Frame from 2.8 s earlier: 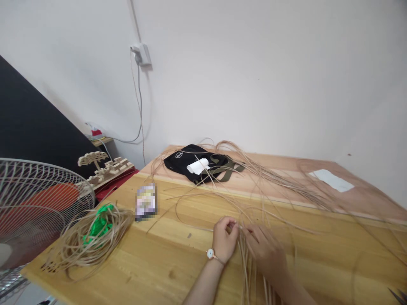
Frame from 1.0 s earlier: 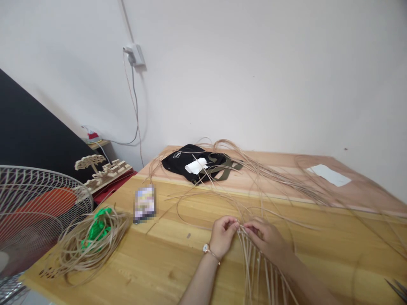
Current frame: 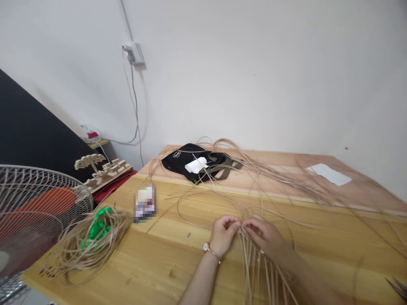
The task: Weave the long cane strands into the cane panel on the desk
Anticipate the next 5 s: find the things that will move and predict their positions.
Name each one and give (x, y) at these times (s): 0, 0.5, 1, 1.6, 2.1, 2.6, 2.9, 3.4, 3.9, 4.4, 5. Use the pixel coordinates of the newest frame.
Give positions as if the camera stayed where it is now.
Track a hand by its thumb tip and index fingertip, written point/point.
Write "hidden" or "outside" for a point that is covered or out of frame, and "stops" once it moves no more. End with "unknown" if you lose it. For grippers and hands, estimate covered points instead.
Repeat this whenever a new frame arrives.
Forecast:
right hand: (246, 227)/(242, 230) (244, 232)/(242, 230) (245, 234)/(240, 227) (246, 236)/(240, 236) (246, 237)/(242, 237) (246, 234)/(241, 235) (246, 236)/(241, 236) (247, 236)/(242, 236) (247, 236)/(242, 237) (247, 236)/(242, 237) (244, 223)/(244, 230)

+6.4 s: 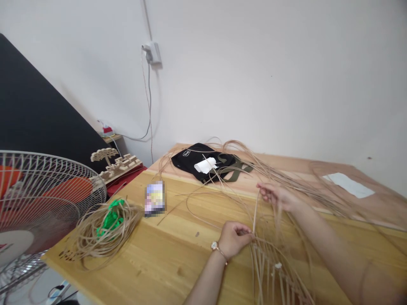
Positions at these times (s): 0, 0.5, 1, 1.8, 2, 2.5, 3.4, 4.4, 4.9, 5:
woven cane panel: (275, 273) (273, 266) (273, 278) (274, 281) (274, 280) (274, 280) (276, 283) (274, 275) stops
long cane strand: (257, 199) (252, 206) (253, 212) (256, 215) (256, 214) (258, 213) (258, 214) (257, 215) (254, 212) (255, 211)
left hand: (256, 237)/(256, 239) (254, 232)/(254, 236) (256, 233)/(253, 234) (257, 233)/(253, 232) (257, 234)/(253, 232) (257, 235)/(256, 235) (259, 240)/(257, 239) (259, 239)/(254, 236) (254, 238)/(252, 238) (252, 237)/(252, 239)
right hand: (257, 185)/(259, 188) (256, 207)/(258, 213) (258, 235)/(254, 237) (262, 238)/(260, 242) (267, 240)/(262, 242) (257, 237)/(252, 234) (258, 239)/(258, 242) (264, 234)/(260, 233) (252, 235)/(247, 238) (252, 234)/(248, 237)

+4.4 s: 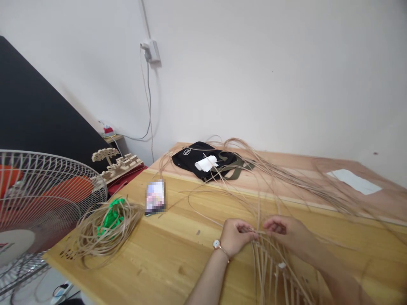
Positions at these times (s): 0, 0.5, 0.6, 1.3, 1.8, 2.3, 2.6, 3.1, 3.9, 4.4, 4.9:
woven cane panel: (277, 273) (275, 274) (274, 273) (277, 272) (277, 272) (272, 267) (270, 265) (271, 268) stops
long cane strand: (259, 212) (256, 209) (256, 208) (242, 207) (243, 208) (232, 207) (227, 213) (225, 207) (216, 193) (206, 176) (209, 167)
left hand: (261, 236)/(256, 233) (256, 235)/(254, 236) (254, 235)/(253, 237) (257, 235)/(253, 237) (257, 234)/(255, 235) (256, 228)/(248, 228) (254, 227)/(250, 227) unknown
right hand: (266, 232)/(262, 231) (254, 232)/(249, 236) (253, 231)/(249, 235) (242, 215)/(241, 217) (246, 221)/(232, 208) (229, 209)/(221, 195) (237, 227)/(215, 199) (232, 222)/(209, 189) (199, 172)/(191, 165) (199, 155)/(193, 150) (199, 147)/(198, 136)

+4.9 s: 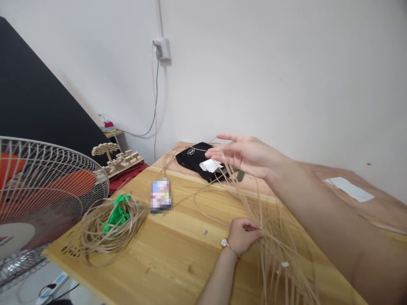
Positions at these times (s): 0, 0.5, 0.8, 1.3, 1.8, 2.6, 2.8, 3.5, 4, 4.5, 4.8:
woven cane panel: (282, 271) (281, 272) (281, 273) (283, 276) (284, 280) (285, 289) (285, 291) (284, 297) outside outside outside
long cane strand: (228, 168) (217, 155) (220, 140) (223, 127) (260, 182) (276, 217) (276, 218) (269, 223) (232, 225) (227, 230) (231, 244)
left hand: (268, 234)/(260, 234) (266, 233)/(260, 232) (267, 233)/(259, 231) (267, 237)/(262, 236) (269, 238)/(265, 231) (262, 230)/(262, 245) (259, 234)/(259, 247) (257, 237)/(259, 248) (258, 243)/(260, 252) (257, 254)/(264, 258) (259, 259)/(268, 267)
right hand: (221, 148)/(216, 137) (213, 138)/(204, 116) (216, 109)/(214, 110) (217, 115)/(211, 105) (252, 170)/(254, 179) (268, 228)/(267, 237) (267, 230)/(269, 240) (263, 238)/(260, 239) (270, 258)/(262, 258) (275, 270)/(266, 270) (277, 279)/(268, 278)

